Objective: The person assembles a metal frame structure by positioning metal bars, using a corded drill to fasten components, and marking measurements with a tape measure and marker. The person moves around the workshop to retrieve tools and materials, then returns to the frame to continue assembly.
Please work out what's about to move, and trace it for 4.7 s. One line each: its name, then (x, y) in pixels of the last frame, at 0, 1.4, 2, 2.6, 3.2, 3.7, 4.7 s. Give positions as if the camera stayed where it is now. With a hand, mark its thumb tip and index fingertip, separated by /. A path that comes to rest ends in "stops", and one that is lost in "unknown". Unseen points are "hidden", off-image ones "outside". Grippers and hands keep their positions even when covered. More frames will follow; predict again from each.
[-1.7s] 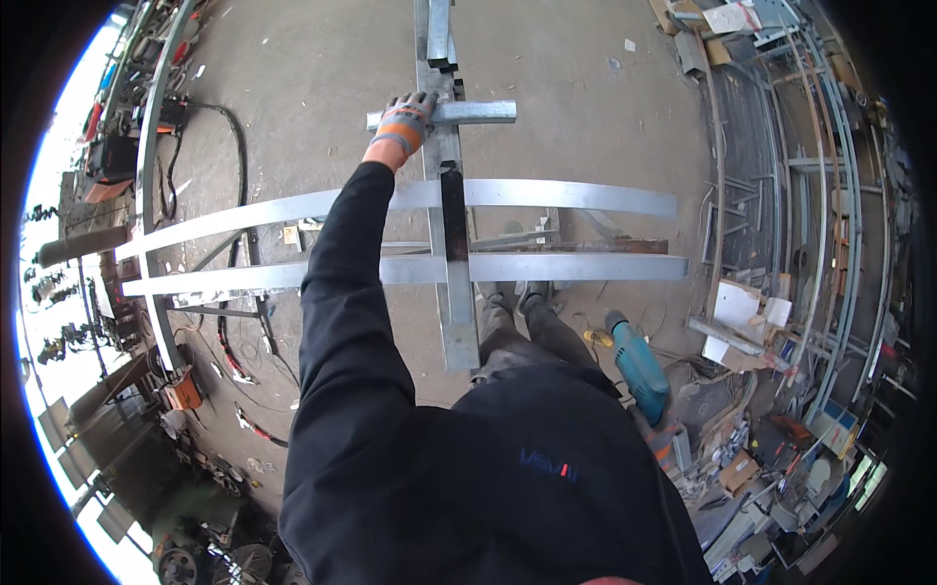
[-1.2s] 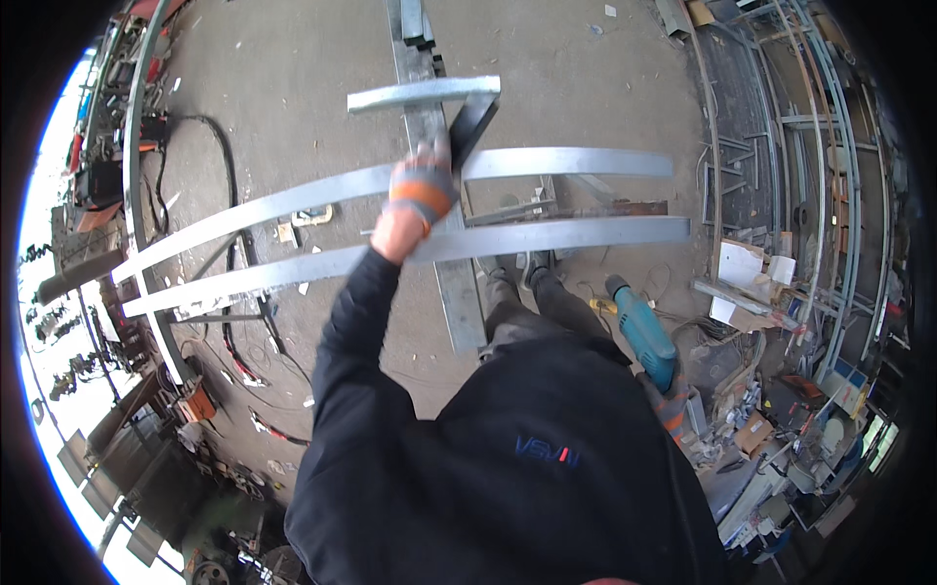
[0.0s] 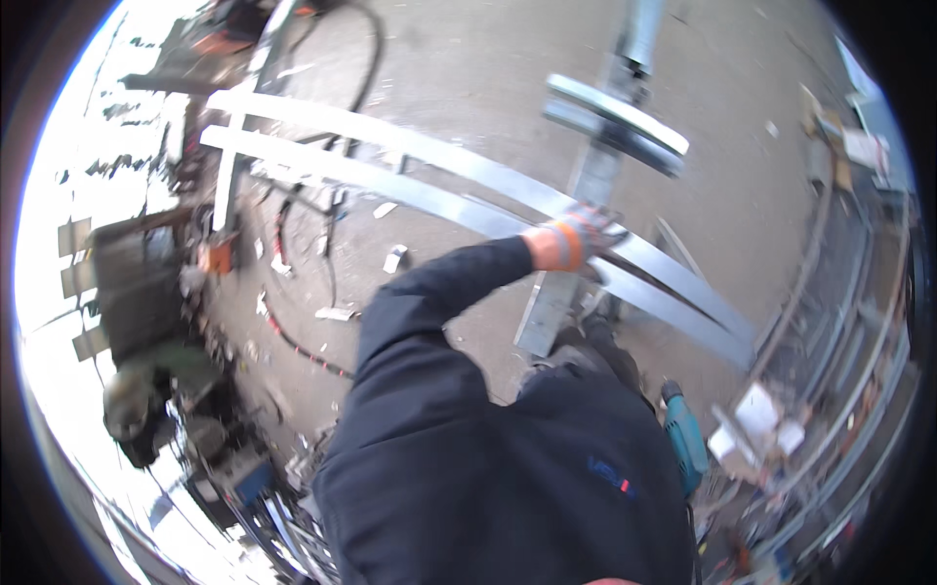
teal corded drill: (684, 436) (715, 407) (706, 397) (681, 367) (709, 287) (682, 257) (682, 279)
long flat metal strip: (476, 167) (559, 227) (510, 205) (481, 183) (474, 175) (470, 175) (482, 159)
long flat metal strip: (461, 211) (542, 245) (488, 222) (465, 203) (459, 195) (452, 196) (464, 180)
left hand: (599, 273)/(624, 234) (644, 334)/(678, 296) (570, 284)/(607, 228) (531, 243)/(572, 196) (541, 250)/(573, 188) (532, 246)/(548, 178) (548, 229)/(565, 167)
right hand: (667, 467)/(690, 452) (698, 433)/(727, 417) (686, 426)/(720, 401) (659, 389)/(692, 379) (692, 301)/(702, 297) (671, 267)/(673, 267) (667, 295)/(674, 296)

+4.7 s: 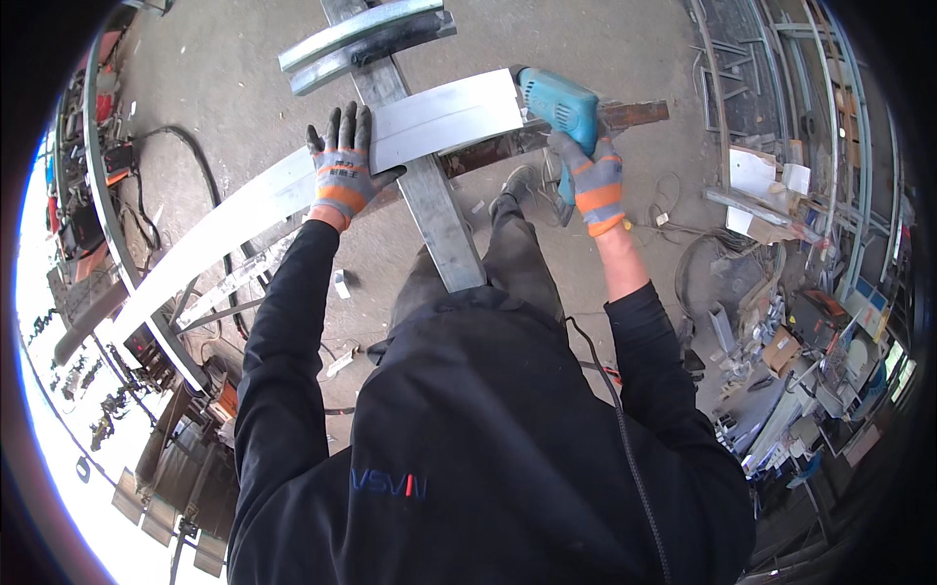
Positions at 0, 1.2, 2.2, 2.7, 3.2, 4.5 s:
teal corded drill: (561, 108) (620, 158) (431, 136) (429, 135) (422, 132) (386, 104)
left hand: (399, 171)/(363, 109) (381, 173)/(350, 111) (371, 166)/(345, 115) (373, 166)/(345, 115) (367, 167)/(346, 116) (362, 168)/(340, 124)
right hand: (557, 137)/(568, 131) (622, 203)/(624, 184) (443, 170)/(457, 146) (442, 177)/(456, 144) (435, 184)/(441, 138) (400, 129)/(414, 97)

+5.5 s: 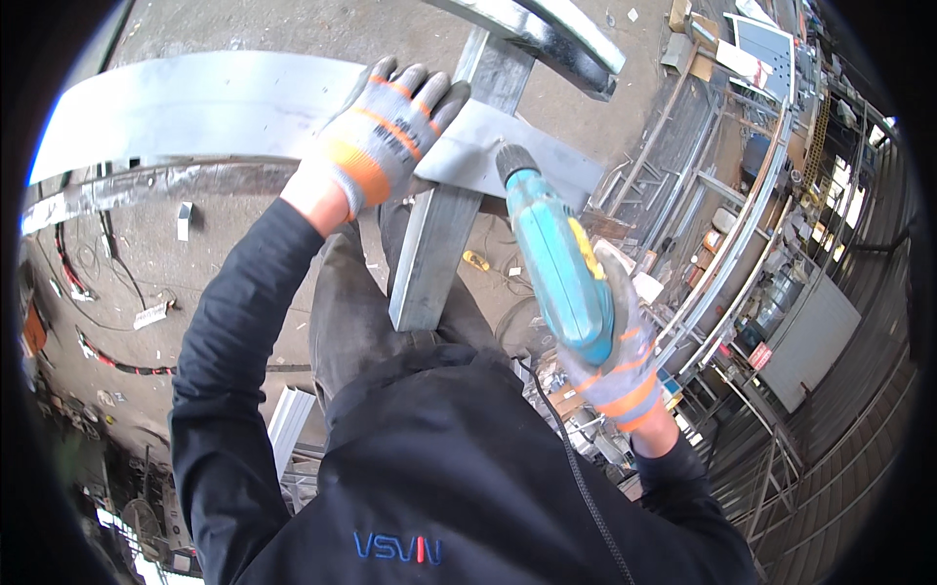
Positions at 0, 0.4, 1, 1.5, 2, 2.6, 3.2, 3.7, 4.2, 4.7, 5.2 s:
teal corded drill: (559, 263) (655, 250) (564, 142) (532, 165) (511, 147) hidden hidden hidden hidden hidden hidden
long flat metal strip: (242, 80) (272, 79) (315, 80) hidden hidden hidden hidden hidden hidden hidden hidden
long flat metal strip: (237, 132) (264, 129) (302, 131) hidden hidden hidden hidden hidden hidden hidden hidden
left hand: (422, 170)/(453, 87) (405, 166)/(445, 83) (410, 168)/(441, 69) (337, 371)/(293, 348) (240, 400)/(217, 386) (173, 391)/(176, 374) (56, 391)/(60, 388) unknown
right hand: (561, 338)/(606, 244) (635, 295)/(662, 268) (567, 147)/(577, 145) (546, 130)/(544, 127) (550, 172)/(558, 163) (185, 312)/(187, 295) unknown

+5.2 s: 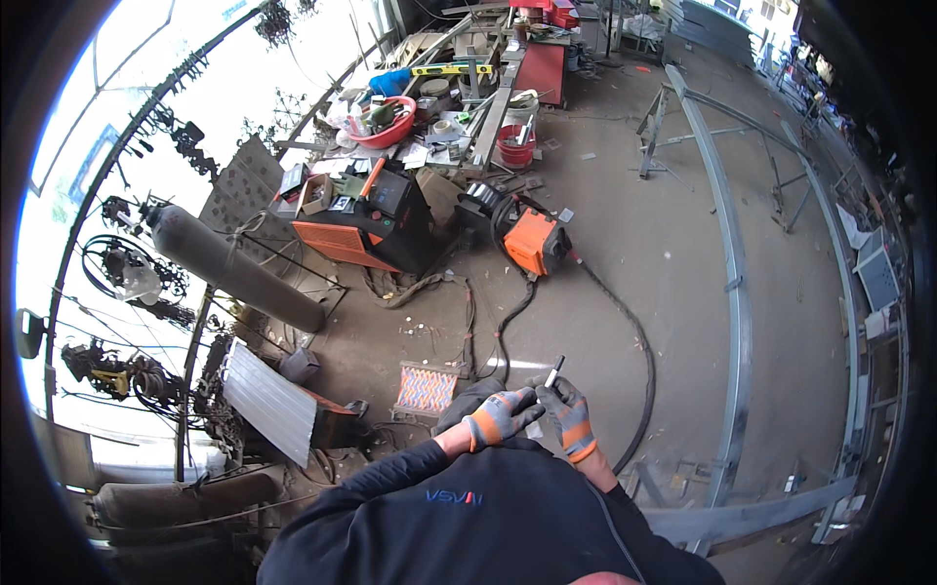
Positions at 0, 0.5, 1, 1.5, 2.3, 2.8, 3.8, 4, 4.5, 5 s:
white marker with black ends: (553, 374) (634, 202) (608, 136) (464, 125) hidden hidden hidden hidden hidden hidden
white marker with black ends: hidden hidden hidden hidden hidden hidden (495, 26) (498, 29) (505, 28) (531, 16)
black marker cap: hidden hidden hidden hidden hidden hidden hidden (469, 50) (486, 44) (523, 31)
left hand: (540, 411)/(541, 401) (620, 210)/(620, 213) (611, 140)/(609, 146) (470, 119)/(469, 128) (420, 144)/(416, 150) (420, 140)/(414, 146) (479, 54)/(487, 60) (470, 51)/(478, 47) (480, 46)/(489, 41) (526, 30)/(524, 30)
right hand: (541, 390)/(534, 383) (628, 205)/(625, 207) (639, 142)/(636, 142) (632, 132)/(630, 134) (603, 106)/(602, 108) (576, 100)/(576, 103) (493, 22)/(492, 29) (497, 28)/(495, 32) (503, 32)/(499, 31) (530, 15)/(528, 18)

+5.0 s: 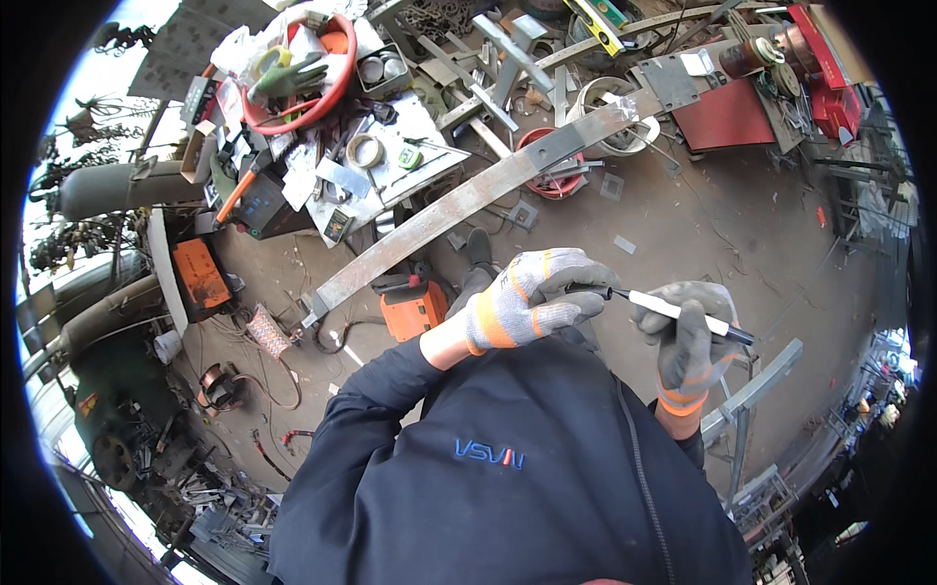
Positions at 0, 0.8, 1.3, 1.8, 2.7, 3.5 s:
white marker with black ends: (682, 314) (820, 358) (868, 310) (872, 332) hidden hidden
left hand: (589, 313)/(609, 283) (819, 337)/(826, 304) (872, 291)/(873, 288) (875, 316)/(872, 315) (879, 358)/(878, 356) (873, 399)/(873, 398)
right hand: (686, 306)/(674, 295) (824, 349)/(816, 329) (864, 298)/(867, 291) (879, 324)/(878, 321) (831, 363)/(827, 365) (845, 399)/(844, 399)

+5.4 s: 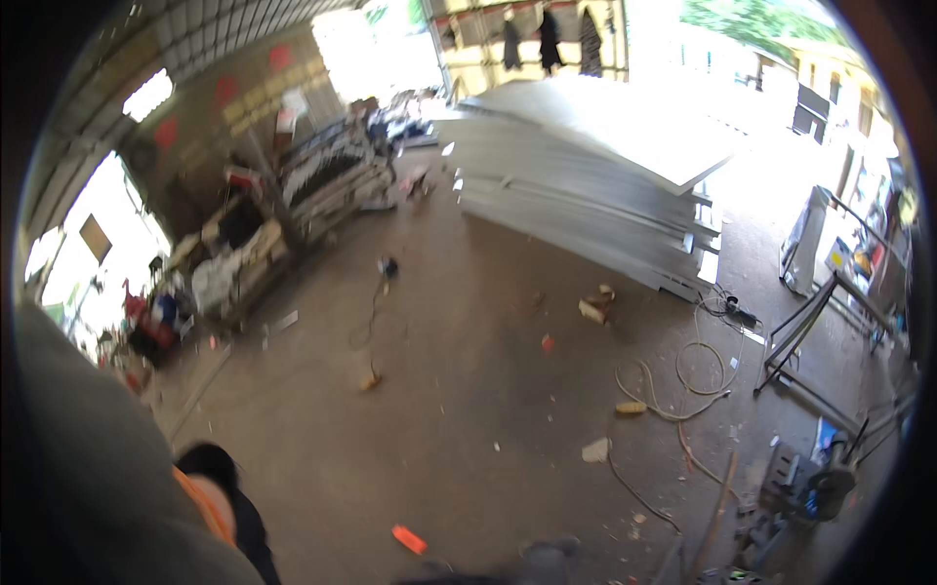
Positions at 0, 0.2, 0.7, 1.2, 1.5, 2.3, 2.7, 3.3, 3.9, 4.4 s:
green and black tape measure: hidden (733, 575) (410, 580) (222, 471) (126, 456) (109, 520) hidden hidden hidden hidden
left hand: (385, 518)/(376, 419) (216, 558)/(206, 492) unknown
right hand: (738, 530)/(743, 531) (738, 554)/(742, 553) (319, 475)/(328, 472) (219, 478)/(225, 474) (131, 464)/(130, 456) (108, 523)/(109, 517) unknown

